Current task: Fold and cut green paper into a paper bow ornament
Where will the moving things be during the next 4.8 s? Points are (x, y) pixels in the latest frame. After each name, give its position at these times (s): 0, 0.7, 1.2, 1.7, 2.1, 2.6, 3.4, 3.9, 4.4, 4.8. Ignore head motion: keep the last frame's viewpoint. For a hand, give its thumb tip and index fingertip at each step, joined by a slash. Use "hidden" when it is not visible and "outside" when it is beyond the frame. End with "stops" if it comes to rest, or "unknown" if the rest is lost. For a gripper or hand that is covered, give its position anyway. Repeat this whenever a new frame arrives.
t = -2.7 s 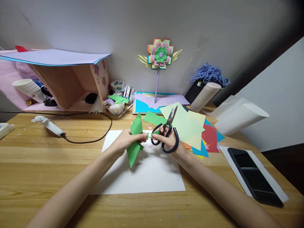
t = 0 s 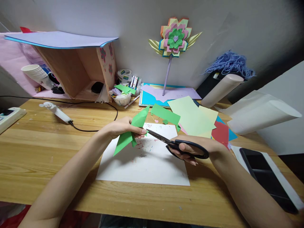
green folded paper bow: (133, 131) (132, 131) (139, 134) (144, 138) (154, 134) (160, 126) (155, 140) (153, 143) (154, 123) (149, 126)
black scissors: (176, 145) (176, 141) (176, 125) (174, 124) stops
left hand: (147, 134)/(142, 135) (146, 134)/(142, 135) (150, 131)/(149, 133) (152, 134)/(153, 138) (160, 136)/(160, 139) (158, 132)/(156, 128) (157, 137)/(155, 140) (149, 138)/(151, 140) (148, 121)/(149, 125) (150, 124)/(151, 125)
right hand: (181, 147)/(182, 155) (185, 142)/(181, 153) (167, 123)/(173, 131) (173, 126)/(179, 128) (162, 131)/(158, 121) (166, 122)/(163, 122) (170, 134)/(157, 128) (175, 147)/(170, 152) (167, 129)/(165, 128) (161, 135)/(158, 137)

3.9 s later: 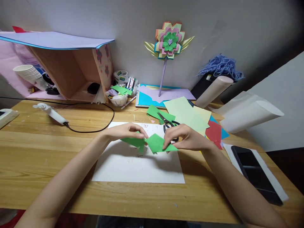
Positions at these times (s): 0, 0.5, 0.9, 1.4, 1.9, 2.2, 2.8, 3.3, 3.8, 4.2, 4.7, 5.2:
green folded paper bow: (148, 142) (149, 123) (145, 127) (145, 128) stops
left hand: (144, 137)/(147, 140) (143, 121)/(145, 125) (145, 124)/(147, 126) (150, 130)/(150, 131) (149, 128)/(149, 130) (149, 128)/(149, 133) (149, 129)/(151, 131) (150, 131)/(150, 130) stops
right hand: (169, 146)/(165, 151) (163, 129)/(160, 128) (157, 134)/(153, 136) (156, 133)/(151, 136) (151, 134)/(153, 140) (151, 133)/(153, 139) (152, 132)/(153, 134) stops

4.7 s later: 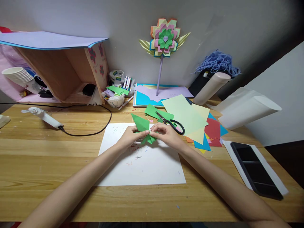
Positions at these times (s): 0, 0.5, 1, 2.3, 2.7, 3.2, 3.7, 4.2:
right hand: (150, 133)/(152, 135) (150, 134)/(152, 136) (151, 132)/(153, 136) (150, 135)/(153, 137) (149, 134)/(148, 135) (151, 133)/(151, 133) (150, 134)/(150, 135) (153, 126)/(153, 136)

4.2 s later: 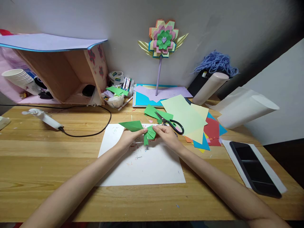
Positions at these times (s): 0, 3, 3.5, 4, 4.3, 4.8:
green folded paper bow: (143, 131) (178, 146) (150, 139) (148, 140) (148, 147) (153, 113)
left hand: (147, 130)/(144, 131) (186, 148)/(181, 142) (158, 140)/(152, 143) (153, 143)/(145, 144) (153, 152)/(151, 148) (131, 108)/(144, 112)

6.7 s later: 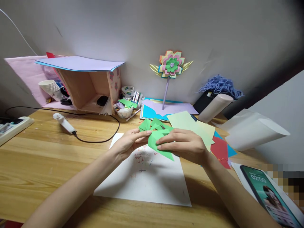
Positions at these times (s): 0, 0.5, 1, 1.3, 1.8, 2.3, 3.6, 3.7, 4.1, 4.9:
green folded paper bow: (154, 136) (149, 130) (150, 130) (150, 130) (152, 131) (149, 128) (151, 132) stops
left hand: (151, 132)/(147, 138) (153, 134)/(149, 129) (150, 131)/(151, 131) (151, 132)/(151, 130) (154, 134)/(154, 131) (149, 130)/(146, 124) (153, 136)/(151, 129) stops
right hand: (166, 147)/(158, 152) (158, 144)/(150, 146) (155, 138)/(154, 143) (155, 139)/(155, 145) (156, 139)/(156, 145) (157, 135)/(165, 130) (155, 137)/(154, 139) (155, 137)/(155, 140) (155, 138)/(159, 144) (156, 136)/(155, 140)

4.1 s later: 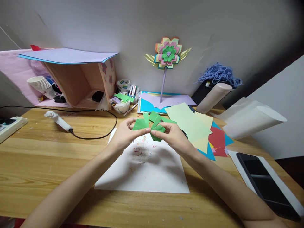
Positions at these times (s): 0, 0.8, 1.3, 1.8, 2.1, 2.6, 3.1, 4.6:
left hand: (151, 130)/(147, 122) (151, 128)/(147, 120) (152, 131)/(147, 121) (153, 131)/(148, 122) (151, 130)/(147, 121) (151, 130)/(147, 120) (153, 131)/(149, 121) (148, 126)/(138, 117)
right hand: (152, 131)/(156, 137) (153, 129)/(152, 133) (153, 131)/(153, 131) (154, 131)/(156, 134) (153, 132)/(155, 134) (152, 132)/(156, 132) (153, 132)/(155, 133) (156, 129)/(152, 136)

